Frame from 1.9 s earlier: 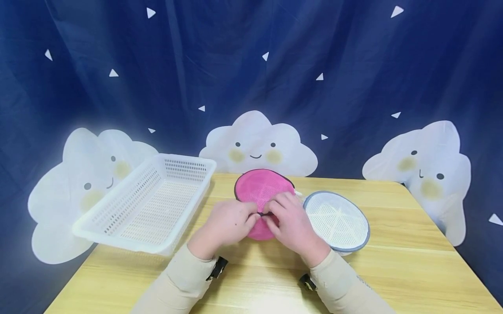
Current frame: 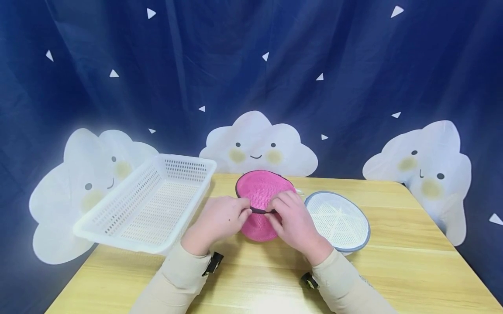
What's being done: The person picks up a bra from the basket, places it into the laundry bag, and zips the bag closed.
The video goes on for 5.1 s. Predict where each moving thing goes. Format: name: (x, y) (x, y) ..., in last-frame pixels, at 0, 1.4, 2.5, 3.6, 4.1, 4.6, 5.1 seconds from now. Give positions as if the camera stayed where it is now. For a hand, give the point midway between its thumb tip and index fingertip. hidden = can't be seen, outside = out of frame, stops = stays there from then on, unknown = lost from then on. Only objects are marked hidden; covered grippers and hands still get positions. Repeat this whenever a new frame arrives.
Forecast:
left hand: (247, 215) (254, 219) (247, 214) (258, 222) (255, 221) (250, 220) (247, 217)

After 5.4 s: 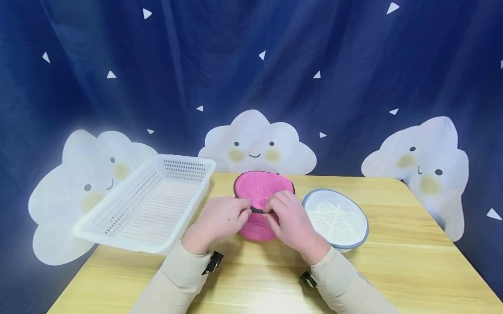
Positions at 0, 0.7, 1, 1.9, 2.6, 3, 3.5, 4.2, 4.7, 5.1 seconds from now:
left hand: (246, 215) (250, 218) (253, 219) (248, 216) (245, 216) (249, 218) (251, 219) (256, 220) (248, 217) (244, 214)

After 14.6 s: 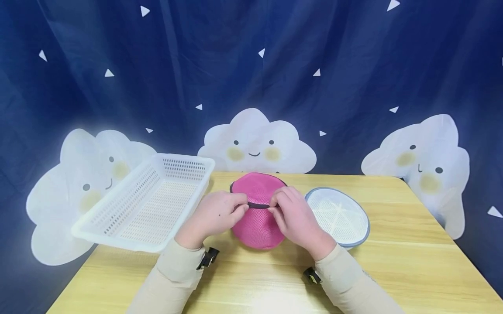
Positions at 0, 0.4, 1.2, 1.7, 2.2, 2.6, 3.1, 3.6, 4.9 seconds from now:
right hand: (269, 207) (268, 208) (261, 214) (262, 213) (262, 213) (264, 212) (263, 212) (268, 209) (263, 213)

